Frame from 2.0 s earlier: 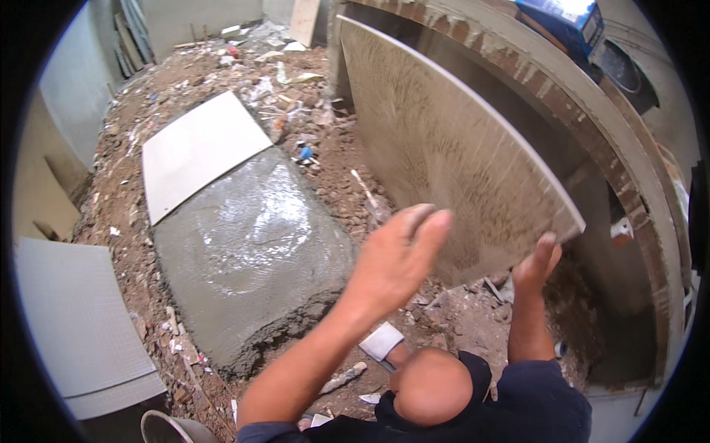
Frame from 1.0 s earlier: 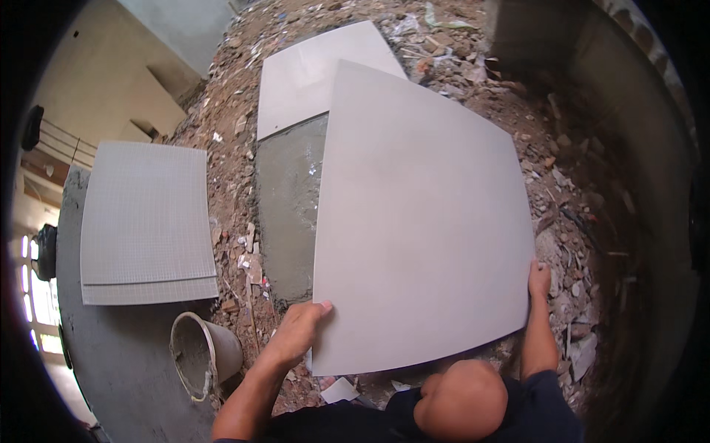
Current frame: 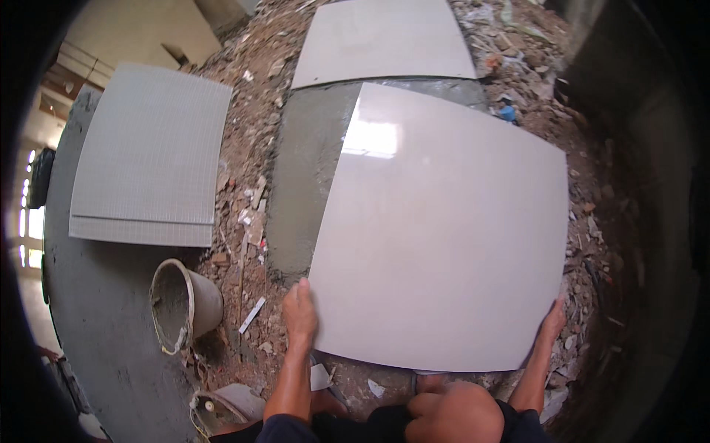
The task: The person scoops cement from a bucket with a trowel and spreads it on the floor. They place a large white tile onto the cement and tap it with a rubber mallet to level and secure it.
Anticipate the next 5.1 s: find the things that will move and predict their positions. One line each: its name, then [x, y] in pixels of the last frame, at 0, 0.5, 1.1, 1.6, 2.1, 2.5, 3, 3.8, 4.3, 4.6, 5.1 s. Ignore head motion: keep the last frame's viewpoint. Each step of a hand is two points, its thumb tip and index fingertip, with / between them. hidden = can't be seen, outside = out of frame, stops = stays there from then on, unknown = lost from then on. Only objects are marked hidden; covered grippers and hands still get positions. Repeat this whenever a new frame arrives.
large glossy white tile: [444, 227] [396, 195] [388, 191] [382, 188] [387, 195] [388, 193] [387, 189] [387, 182] stops
left hand: [301, 279]/[308, 293] [254, 232]/[270, 241] [249, 225]/[267, 232] [247, 223]/[262, 232] [245, 223]/[259, 229] [264, 224]/[267, 236] [268, 223]/[272, 235] [370, 172]/[350, 146] [373, 144]/[355, 122] [351, 210]/[339, 181] [339, 294]/[342, 261]
right hand: [561, 295]/[550, 301] [540, 215]/[535, 228] [533, 205]/[528, 221] [521, 208]/[517, 223] [506, 212]/[505, 224] [509, 213]/[506, 224] [510, 214]/[510, 225] [403, 155]/[421, 131] [398, 149]/[421, 128] [399, 159]/[417, 135] [365, 366]/[363, 357]

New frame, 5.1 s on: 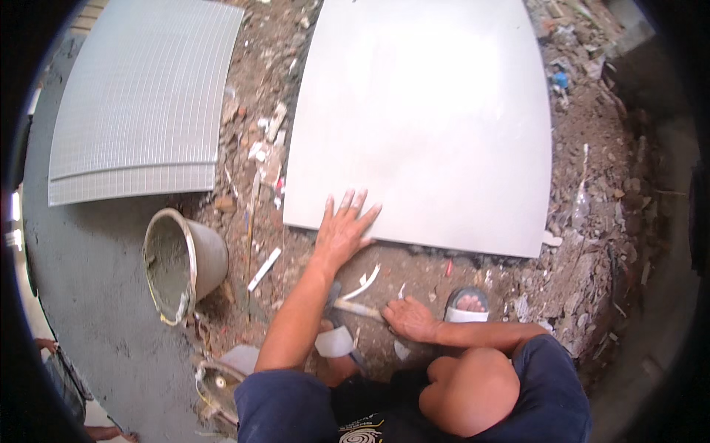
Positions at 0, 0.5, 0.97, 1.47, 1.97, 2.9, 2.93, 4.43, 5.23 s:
rubber mallet with wooden handle: [353, 307] [450, 224] [492, 63] [507, 47] [506, 35] [517, 55] [516, 50] [471, 111] [435, 151]
left hand: [373, 247]/[379, 208] [402, 193]/[384, 148] [434, 114]/[407, 80] [434, 101]/[410, 66] unknown
right hand: [392, 327]/[391, 317] [487, 266]/[491, 251] [502, 125]/[508, 125] [506, 101]/[514, 104] [503, 88]/[510, 99] [520, 107]/[527, 118] [518, 108]/[526, 119] [494, 153]/[501, 165] [469, 195]/[475, 209]

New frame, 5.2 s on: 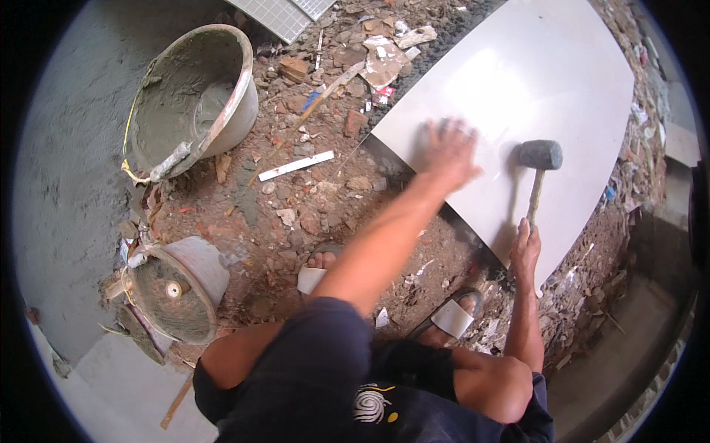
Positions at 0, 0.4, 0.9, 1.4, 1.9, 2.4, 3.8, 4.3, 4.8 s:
rubber mallet with wooden handle: [538, 177] [535, 183] [600, 194] [543, 128] [511, 118] [516, 138] [507, 126] [562, 132] [612, 226]
left hand: [477, 172]/[471, 128] [330, 147]/[312, 134] [466, 190]/[442, 138] unknown
right hand: [525, 222]/[518, 234] [521, 225]/[515, 236] [554, 229]/[542, 224] [529, 191]/[525, 202] [511, 180]/[512, 186] [514, 189]/[514, 196] [512, 176]/[515, 185] [540, 197]/[531, 202] [579, 264]/[569, 258]

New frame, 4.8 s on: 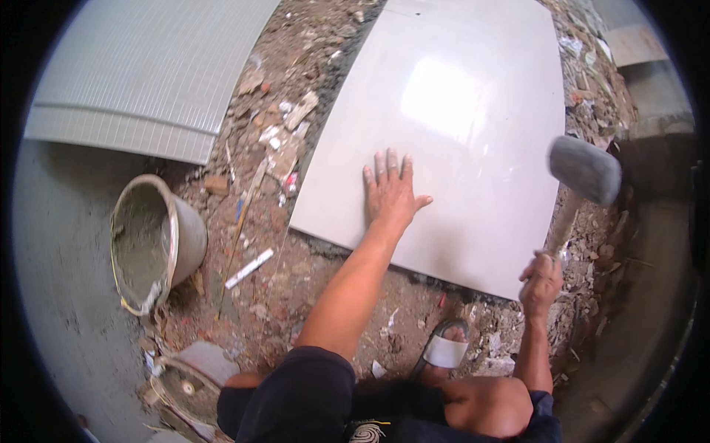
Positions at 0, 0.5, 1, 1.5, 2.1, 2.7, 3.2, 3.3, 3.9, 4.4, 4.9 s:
rubber mallet with wooden handle: [575, 197] [578, 183] [539, 208] [570, 197] [564, 154] [546, 171] [549, 166] [555, 181] [535, 207] [538, 203] [509, 222]
left hand: [429, 198]/[406, 157] [459, 133]/[439, 96] [452, 130]/[439, 97] [513, 169]/[513, 139] unknown
right hand: [548, 258]/[538, 254] [541, 217]/[527, 225] [524, 249]/[515, 259] [550, 232]/[548, 237] [552, 199]/[549, 207] [542, 210]/[534, 221] [544, 211]/[545, 218] [546, 213]/[545, 219] [528, 249]/[525, 257] [527, 244]/[526, 253] [492, 284]/[490, 290]

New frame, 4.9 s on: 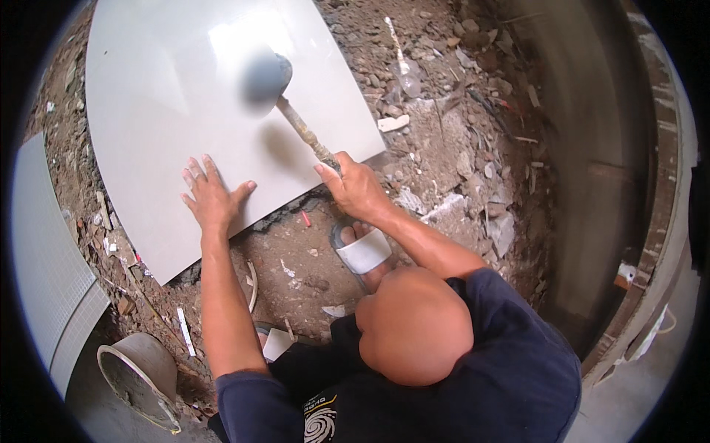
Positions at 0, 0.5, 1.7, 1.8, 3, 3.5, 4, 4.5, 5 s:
rubber mallet with wooden handle: [283, 105] [311, 120] [299, 99] [320, 111] [319, 52] [260, 88] [213, 86] [191, 162] [185, 153]
right hand: [321, 171]/[336, 171] [342, 169]/[359, 168] [334, 169]/[348, 167] [335, 171]/[346, 169] [315, 119]/[326, 116] [287, 138]/[293, 131] [268, 148]/[282, 149] [235, 185]/[252, 174] [224, 191]/[239, 179]

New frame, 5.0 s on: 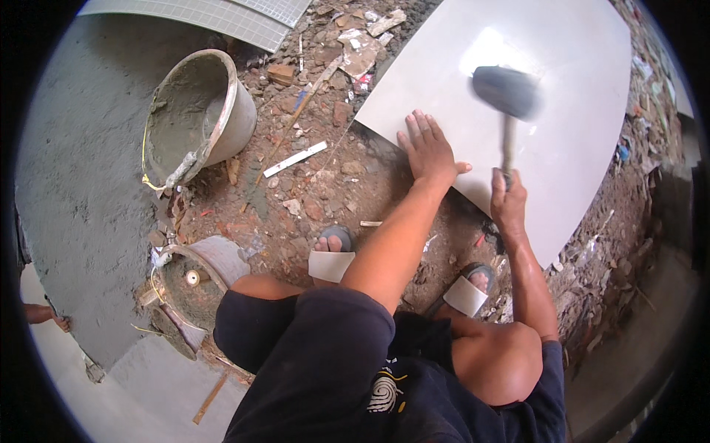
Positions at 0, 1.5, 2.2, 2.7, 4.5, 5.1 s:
rubber mallet with wooden handle: [508, 117] [583, 173] [610, 103] [576, 71] [602, 125] [573, 119]
right hand: [495, 168]/[500, 174] [568, 200]/[564, 209] [589, 135]/[585, 147] [577, 105]/[576, 119] [588, 156]/[581, 165] [570, 156]/[569, 168]

